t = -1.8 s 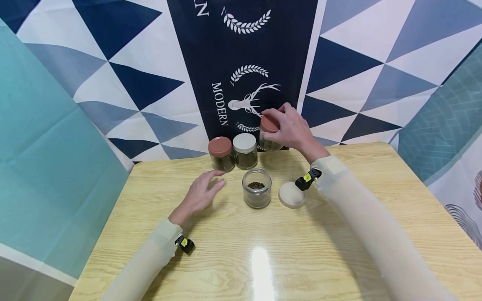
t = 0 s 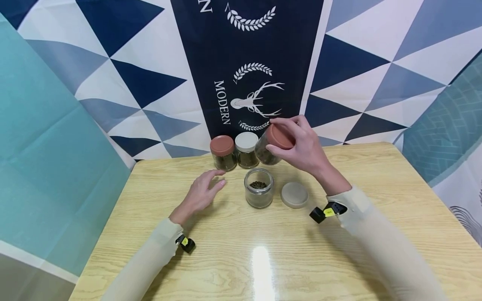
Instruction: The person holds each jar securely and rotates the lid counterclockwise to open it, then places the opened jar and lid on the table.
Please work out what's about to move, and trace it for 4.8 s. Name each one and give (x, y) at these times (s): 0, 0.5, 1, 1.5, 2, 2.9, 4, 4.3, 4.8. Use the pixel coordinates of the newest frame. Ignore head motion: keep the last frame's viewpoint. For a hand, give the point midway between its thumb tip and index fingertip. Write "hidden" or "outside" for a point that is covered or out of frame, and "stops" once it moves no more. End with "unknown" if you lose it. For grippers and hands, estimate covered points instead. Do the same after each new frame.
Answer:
clear glass jar with dark contents: (270, 149) (266, 160) (262, 171) (260, 173) (261, 171) (260, 171) (256, 174) stops
reddish-brown jar lid: (281, 137) (282, 149) (284, 160) (282, 162) (284, 160) (283, 160) (277, 163) stops
left hand: (233, 177) (232, 176) (232, 176) (231, 170) (241, 168) (264, 171) (271, 171) stops
right hand: (278, 134) (279, 145) (280, 156) (279, 158) (280, 156) (280, 157) (273, 160) (272, 160) (274, 156)

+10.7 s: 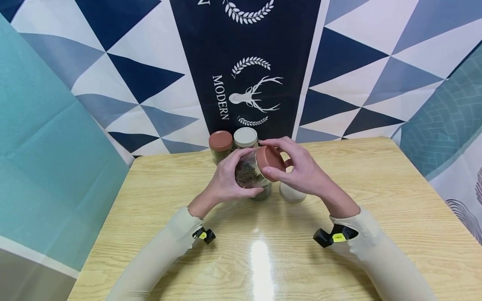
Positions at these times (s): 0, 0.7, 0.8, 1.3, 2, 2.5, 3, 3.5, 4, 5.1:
reddish-brown jar lid: (270, 162) (272, 163) (271, 163) (272, 164) (272, 163) (271, 163) (272, 165) (285, 163) (305, 162) (315, 167)
right hand: (270, 157) (274, 155) (275, 152) (269, 159) (270, 160) (270, 158) (270, 162) (283, 161) (302, 159) (315, 169)

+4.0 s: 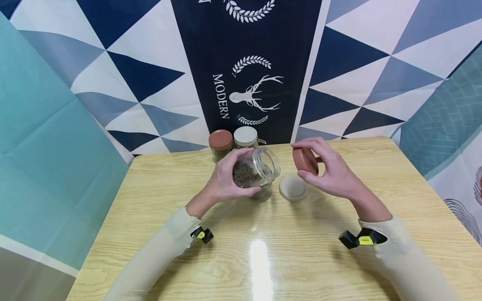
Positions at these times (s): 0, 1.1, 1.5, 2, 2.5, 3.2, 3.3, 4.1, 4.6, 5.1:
clear glass jar with dark contents: (255, 168) (255, 169) (255, 169) (254, 169) (255, 168) (256, 168) (255, 168) (237, 164) (229, 163) (225, 164)
reddish-brown jar lid: (305, 161) (315, 167) (315, 173) (317, 183) stops
right hand: (303, 159) (315, 168) (316, 174) (317, 184) (318, 189) (317, 185) stops

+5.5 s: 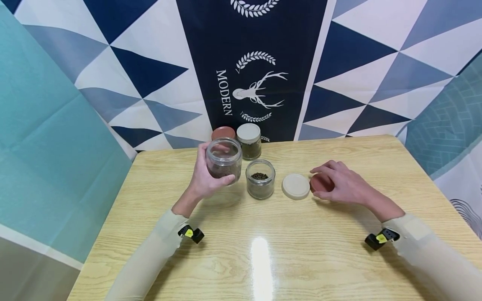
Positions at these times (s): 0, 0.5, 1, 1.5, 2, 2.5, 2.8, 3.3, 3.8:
clear glass jar with dark contents: (224, 160) (224, 161) (225, 166) (228, 173) (230, 179) (230, 180) stops
left hand: (234, 160) (234, 161) (235, 167) (237, 173) (238, 180) (238, 181) (239, 182) (239, 181) (235, 168)

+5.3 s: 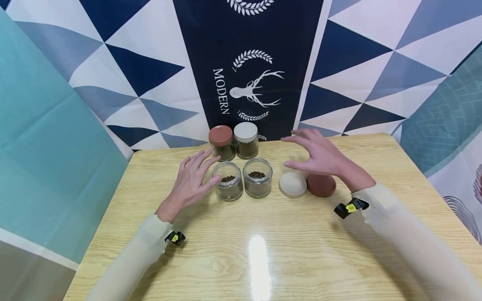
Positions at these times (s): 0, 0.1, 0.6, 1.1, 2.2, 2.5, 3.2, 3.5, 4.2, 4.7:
right hand: (293, 152) (289, 149) (274, 138) (263, 129) (249, 129) (242, 131) (246, 139) stops

